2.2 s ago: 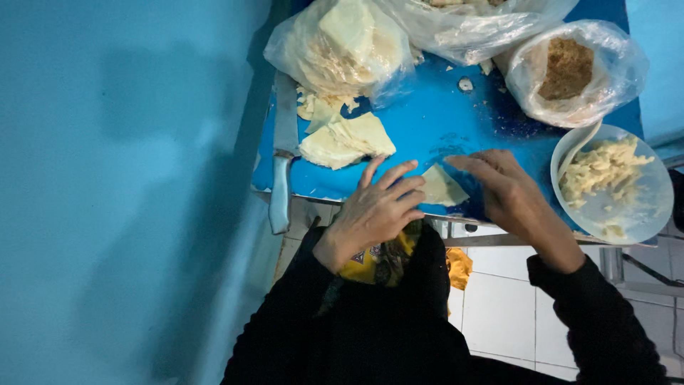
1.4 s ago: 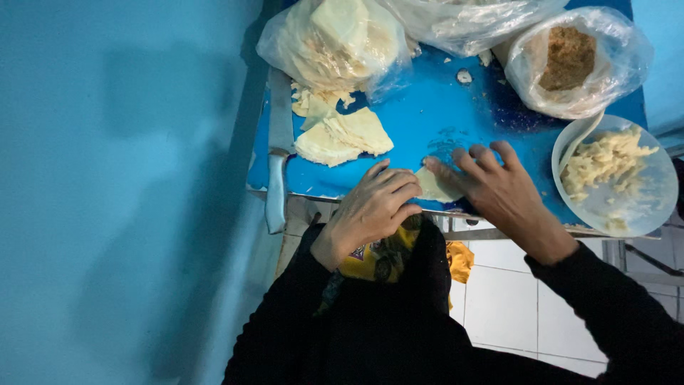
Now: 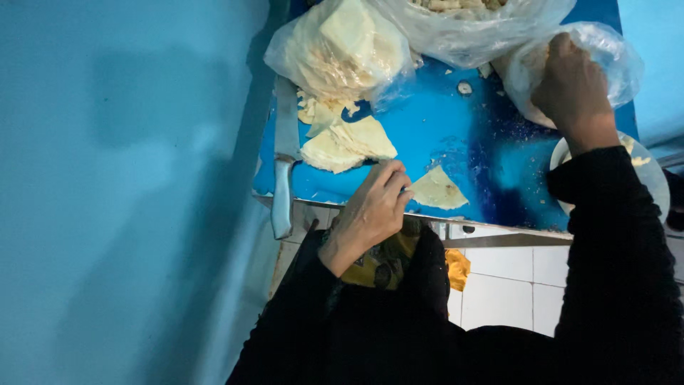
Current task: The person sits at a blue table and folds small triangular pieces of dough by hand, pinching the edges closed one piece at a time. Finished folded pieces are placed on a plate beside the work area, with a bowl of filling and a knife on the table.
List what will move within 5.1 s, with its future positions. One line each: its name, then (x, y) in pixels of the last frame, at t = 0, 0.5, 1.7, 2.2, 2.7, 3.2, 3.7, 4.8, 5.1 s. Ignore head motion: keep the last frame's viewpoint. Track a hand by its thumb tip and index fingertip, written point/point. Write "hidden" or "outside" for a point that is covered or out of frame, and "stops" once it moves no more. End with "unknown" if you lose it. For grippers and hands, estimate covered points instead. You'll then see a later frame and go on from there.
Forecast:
triangular dough wrapper: (438, 189) (438, 189) (449, 193) (442, 191) (441, 181) (445, 177) (448, 183) (445, 173) (445, 168)
left hand: (412, 194)/(406, 187) (414, 194)/(400, 191) (436, 208)/(435, 198) (425, 212)/(432, 199) (426, 194)/(429, 190) (434, 200)/(439, 191) (440, 187)/(437, 185) (431, 204)/(428, 184) (426, 167)/(414, 127)
right hand: (540, 56)/(552, 41) (532, 80)/(570, 40) (472, 198)/(478, 176) (467, 195)/(466, 165) (448, 201)/(444, 159) (457, 200)/(458, 161) (460, 202)/(464, 162) (462, 207)/(458, 168) (467, 189)/(467, 131)

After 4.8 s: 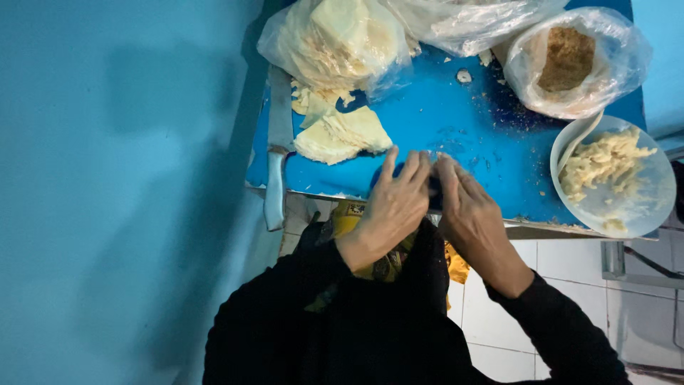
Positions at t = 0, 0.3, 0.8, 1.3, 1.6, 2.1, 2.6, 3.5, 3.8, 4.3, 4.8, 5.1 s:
triangular dough wrapper: hidden hidden hidden (352, 127) (427, 105) (422, 182) (417, 182) (417, 182) (417, 182) (427, 182) (418, 176) (421, 172)
left hand: (419, 194)/(417, 174) (414, 156)/(401, 115) (354, 148)/(345, 135) (349, 148)/(341, 141) (350, 148)/(341, 139) (408, 210)/(410, 195) (408, 209)/(409, 197) (400, 184)/(389, 174) (404, 187)/(393, 177) (414, 187)/(408, 182) (412, 199)/(421, 189) (418, 185)/(416, 184)
right hand: (450, 196)/(445, 156) (455, 179)/(453, 118) (430, 92)/(428, 30) (369, 115)/(373, 74) (446, 119)/(465, 94) (457, 185)/(423, 158) (468, 183)/(453, 171) (535, 58)/(577, 30) (413, 182)/(422, 161) (454, 189)/(458, 167) (440, 188)/(442, 163) (428, 193)/(431, 158)

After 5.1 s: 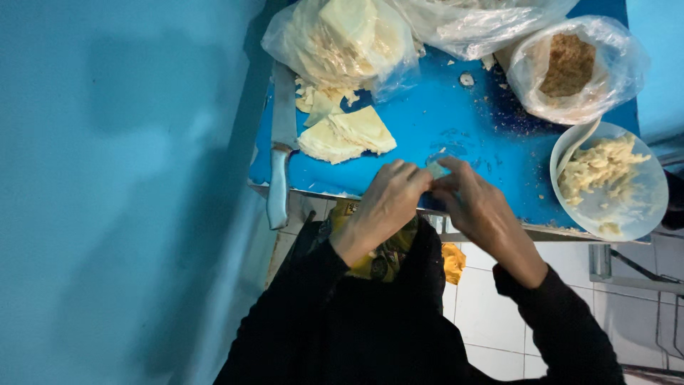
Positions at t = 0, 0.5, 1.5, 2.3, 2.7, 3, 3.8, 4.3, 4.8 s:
triangular dough wrapper: hidden hidden hidden hidden (365, 127) (360, 124) (436, 180) stops
left hand: (426, 186)/(425, 184) (422, 191)/(427, 182) (422, 198)/(426, 180) (368, 162)/(360, 136) (356, 162)/(352, 139) (352, 168)/(357, 143) (424, 210)/(427, 192) (420, 213)/(420, 197) (420, 215)/(420, 198)
right hand: (437, 193)/(442, 158) (443, 186)/(444, 160) (453, 193)/(451, 168) (404, 120)/(404, 67) (374, 124)/(378, 85) (371, 132)/(373, 94) (483, 180)/(446, 154) (458, 173)/(435, 147) (452, 177)/(433, 153)

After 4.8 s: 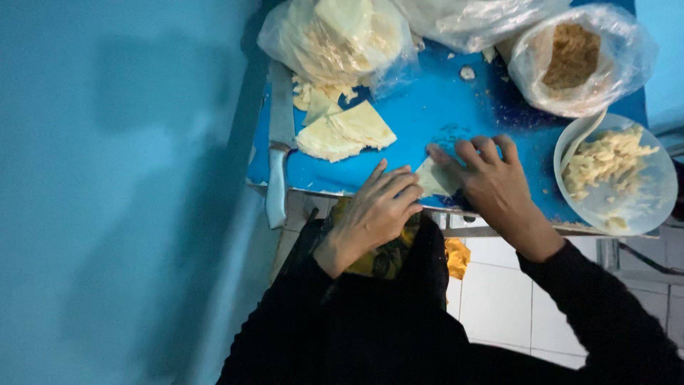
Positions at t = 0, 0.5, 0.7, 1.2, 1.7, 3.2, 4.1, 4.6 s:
triangular dough wrapper: (435, 179) (435, 179) (435, 179) (435, 179) (434, 177) (437, 155) (436, 165) (434, 170)
left hand: (419, 210)/(419, 193) (419, 208)/(422, 193) (416, 204)/(420, 196) (412, 188)/(398, 176) (413, 188)/(405, 176) (419, 180)/(428, 166) (424, 182)/(427, 173) (420, 194)/(424, 183)
right hand: (452, 172)/(432, 148) (569, 65)/(560, 59) (548, 39)/(554, 26) (528, 78)/(547, 66) (463, 186)/(466, 163) (439, 178)/(438, 134) (447, 183)/(448, 156) (452, 189)/(447, 160)

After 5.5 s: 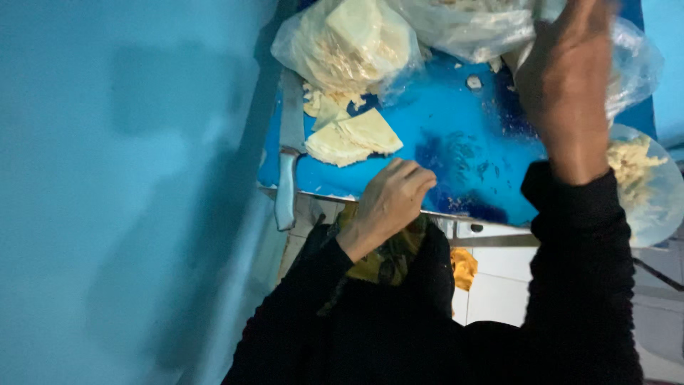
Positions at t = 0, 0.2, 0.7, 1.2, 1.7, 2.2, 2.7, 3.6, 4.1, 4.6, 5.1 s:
triangular dough wrapper: hidden hidden (369, 131) (358, 129) (364, 127) (375, 135) (432, 165) (435, 189) stops
left hand: (433, 182)/(430, 179) (429, 185)/(431, 181) (409, 345)/(473, 319) (423, 384)/(461, 380) (385, 154)/(384, 147) (367, 165)/(368, 143) (387, 172)/(382, 146) (433, 218)/(436, 203) (431, 221)/(433, 205) (424, 217)/(427, 203) (424, 217)/(426, 202)
right hand: (540, 42)/outside (492, 92)/(524, 43) (396, 143)/(395, 100) (370, 146)/(368, 106) (378, 129)/(380, 99) (379, 129)/(383, 96) (464, 163)/(463, 127) (613, 228)/(589, 200) (538, 187)/(496, 173) (456, 185)/(447, 169) (458, 189)/(449, 170)

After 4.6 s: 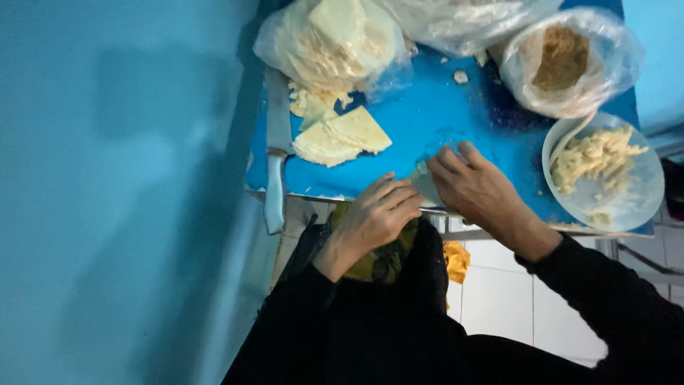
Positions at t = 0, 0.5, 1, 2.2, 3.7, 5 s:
left hand: (418, 215)/(421, 199) (418, 214)/(420, 199) (417, 214)/(418, 200) (407, 194)/(399, 185) (415, 198)/(420, 190) (417, 207)/(414, 181)
right hand: (449, 180)/(440, 164) (452, 184)/(441, 165) (468, 179)/(458, 165) (422, 191)/(424, 176) (437, 189)/(435, 159) (449, 204)/(436, 170)

